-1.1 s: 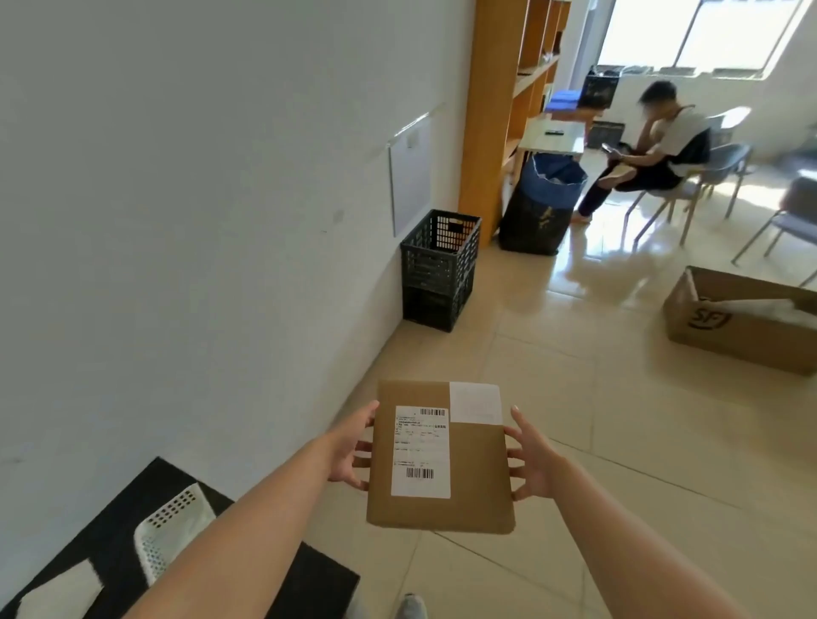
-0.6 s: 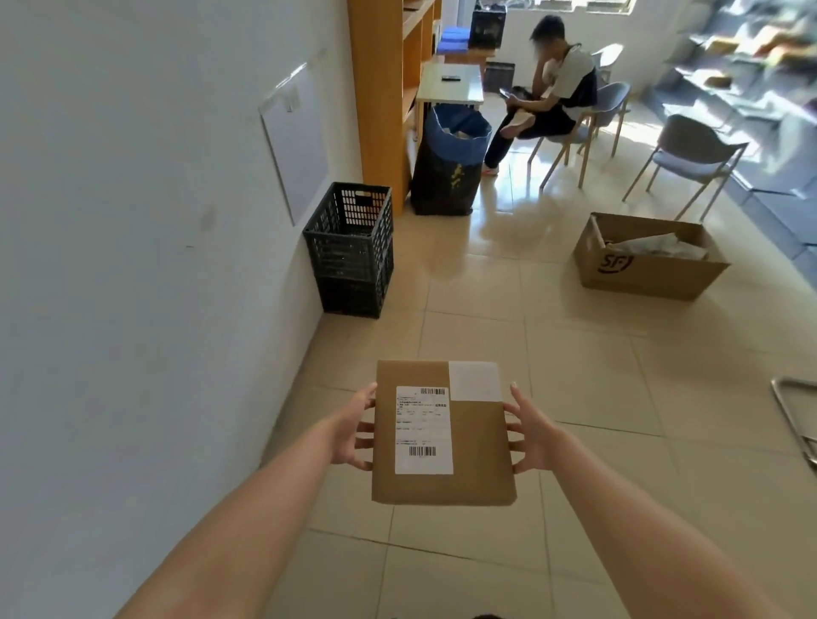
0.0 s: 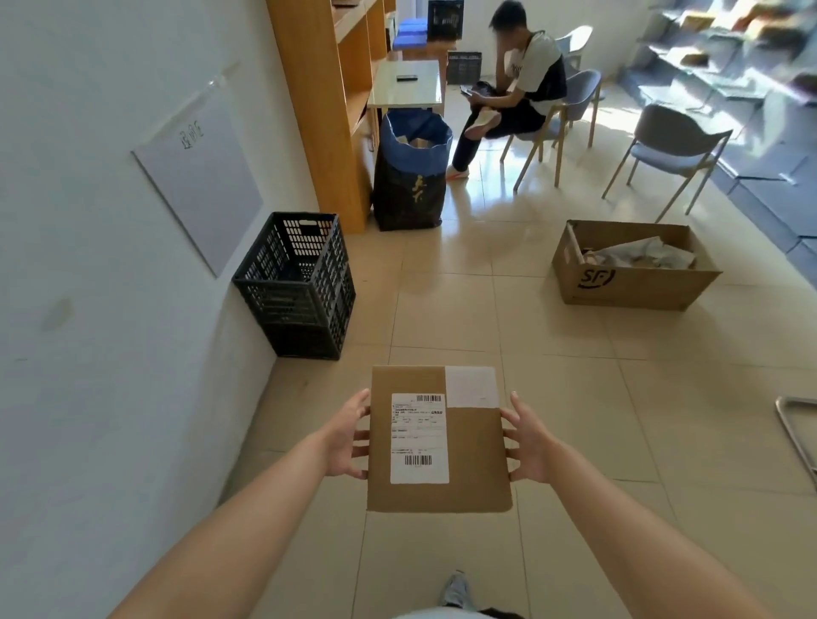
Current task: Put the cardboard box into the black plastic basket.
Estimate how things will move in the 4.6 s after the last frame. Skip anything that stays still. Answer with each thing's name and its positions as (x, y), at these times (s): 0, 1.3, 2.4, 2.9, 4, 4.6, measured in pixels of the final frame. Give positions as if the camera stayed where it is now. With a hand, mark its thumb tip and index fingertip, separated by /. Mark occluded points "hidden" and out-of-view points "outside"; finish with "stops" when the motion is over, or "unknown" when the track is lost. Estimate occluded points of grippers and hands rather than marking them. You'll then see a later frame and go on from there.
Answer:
small brown cardboard box with white labels: (438, 438) (399, 229) (322, 173) (296, 174) (299, 249) (299, 262)
left hand: (371, 391)/(386, 412) (353, 207)/(363, 225) (286, 175)/(296, 192) (264, 179)/(275, 190) (277, 261)/(288, 256) (281, 281)/(284, 276)
right hand: (511, 391)/(490, 410) (433, 195)/(428, 218) (322, 141)/(326, 160) (290, 149)/(299, 162) (291, 230)/(303, 241) (295, 244)/(300, 252)

